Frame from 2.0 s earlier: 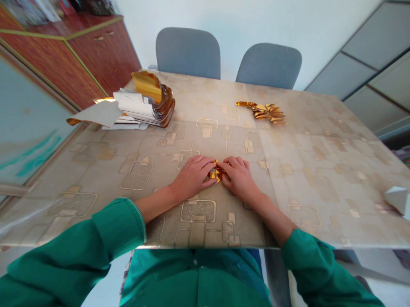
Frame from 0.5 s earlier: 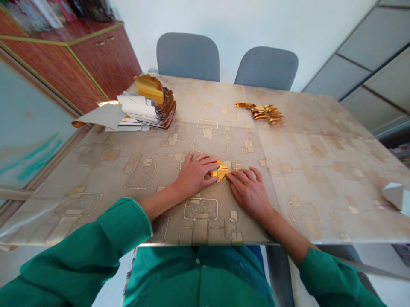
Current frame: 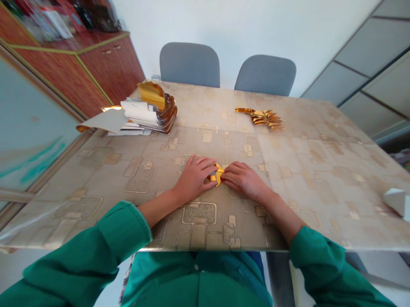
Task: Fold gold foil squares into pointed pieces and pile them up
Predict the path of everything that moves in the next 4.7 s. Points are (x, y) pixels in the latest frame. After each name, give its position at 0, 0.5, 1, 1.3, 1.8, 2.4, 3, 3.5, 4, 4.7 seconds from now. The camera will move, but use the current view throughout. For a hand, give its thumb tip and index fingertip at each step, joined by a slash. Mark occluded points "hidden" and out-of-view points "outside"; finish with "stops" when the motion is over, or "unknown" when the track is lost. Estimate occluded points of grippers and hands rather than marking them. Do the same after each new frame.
folded gold foil piece: (218, 175) (219, 174) (219, 173) (220, 173) (219, 171) (219, 170) (219, 170) (219, 171) (219, 170) (219, 166)
left hand: (217, 180)/(219, 169) (216, 180)/(217, 169) (219, 185)/(215, 179) (216, 181)/(215, 178) (213, 176)/(215, 173) (210, 175)/(215, 172) (212, 174)/(216, 172) (214, 171)/(214, 171) unknown
right hand: (223, 181)/(221, 180) (227, 175)/(223, 174) (223, 178)/(219, 177) (223, 183)/(220, 179) (223, 180)/(219, 177) (223, 179)/(220, 177) (223, 179)/(221, 178) (225, 178)/(221, 177) (227, 177)/(221, 176) (226, 171)/(220, 171)

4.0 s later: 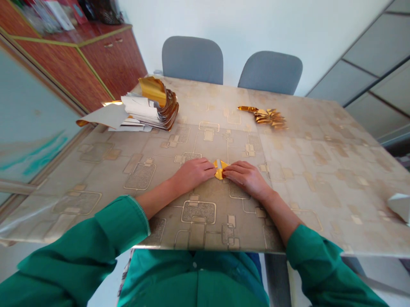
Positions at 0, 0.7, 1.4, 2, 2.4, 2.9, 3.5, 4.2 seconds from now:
right hand: (227, 177)/(221, 176) (226, 171)/(220, 170) (226, 169)/(225, 169) (227, 164)/(228, 168) (227, 164)/(229, 168) (226, 163)/(229, 168) (227, 163)/(231, 168) (224, 166)/(221, 164)

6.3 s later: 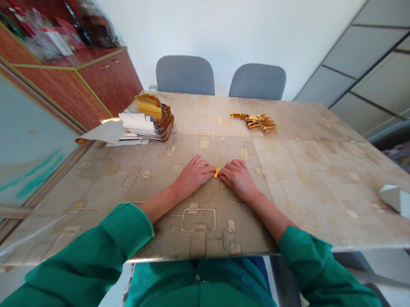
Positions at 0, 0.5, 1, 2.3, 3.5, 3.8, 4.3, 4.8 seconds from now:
left hand: (210, 174)/(215, 174) (206, 174)/(215, 171) (208, 180)/(218, 179) (211, 172)/(215, 171) (215, 175)/(214, 171) (212, 176)/(211, 175) (217, 181)/(218, 182) (214, 172)/(214, 174)

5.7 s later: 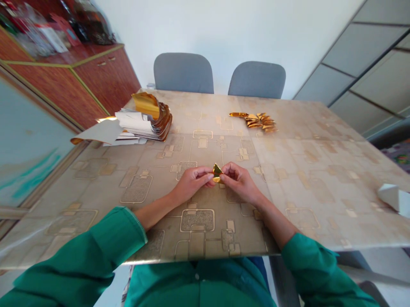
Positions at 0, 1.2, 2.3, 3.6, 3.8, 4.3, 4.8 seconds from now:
folded gold foil piece: (217, 173) (214, 173) (214, 175) (212, 183) (212, 184) (212, 182) (211, 176)
left hand: (214, 176)/(214, 178) (216, 177)/(213, 178) (213, 176)/(213, 171) (214, 176)/(212, 179) (214, 176)/(213, 178) (214, 176)/(218, 174) (214, 170)/(214, 169)
right hand: (220, 175)/(223, 177) (215, 181)/(215, 172) (216, 178)/(216, 175) (215, 176)/(213, 178) (216, 175)/(216, 180) (217, 175)/(214, 176) (218, 177)/(215, 171)

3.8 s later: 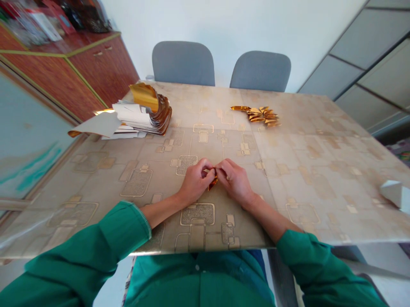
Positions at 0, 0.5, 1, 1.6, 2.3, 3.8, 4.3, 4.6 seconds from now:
folded gold foil piece: (213, 178) (212, 176) (211, 171) (214, 177) (215, 180) (224, 174) (216, 165) (217, 165)
left hand: (215, 171)/(213, 173) (215, 171)/(218, 169) (214, 165)/(214, 164) (213, 170)/(216, 169) (213, 171)/(212, 172) (218, 185)/(224, 182) (214, 178)/(216, 179) (213, 177)/(216, 177)
right hand: (216, 169)/(216, 175) (217, 170)/(215, 171) (218, 171)/(215, 166) (219, 171)/(216, 171) (218, 171)/(216, 175) (222, 166)/(223, 169) (224, 180)/(218, 180) (221, 177)/(221, 179)

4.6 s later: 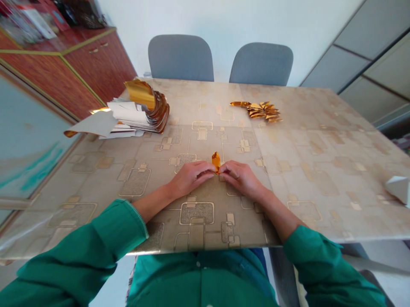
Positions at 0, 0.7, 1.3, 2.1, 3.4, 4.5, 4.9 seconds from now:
left hand: (213, 175)/(215, 175) (213, 175)/(216, 172) (213, 173)/(213, 174) (215, 172)/(213, 174) (215, 171)/(215, 170) (207, 163)/(206, 163) (207, 166)/(207, 161)
right hand: (220, 175)/(221, 178) (221, 173)/(220, 177) (221, 173)/(219, 177) (220, 172)/(219, 174) (218, 171)/(219, 172) (222, 168)/(221, 171) (224, 164)/(224, 164)

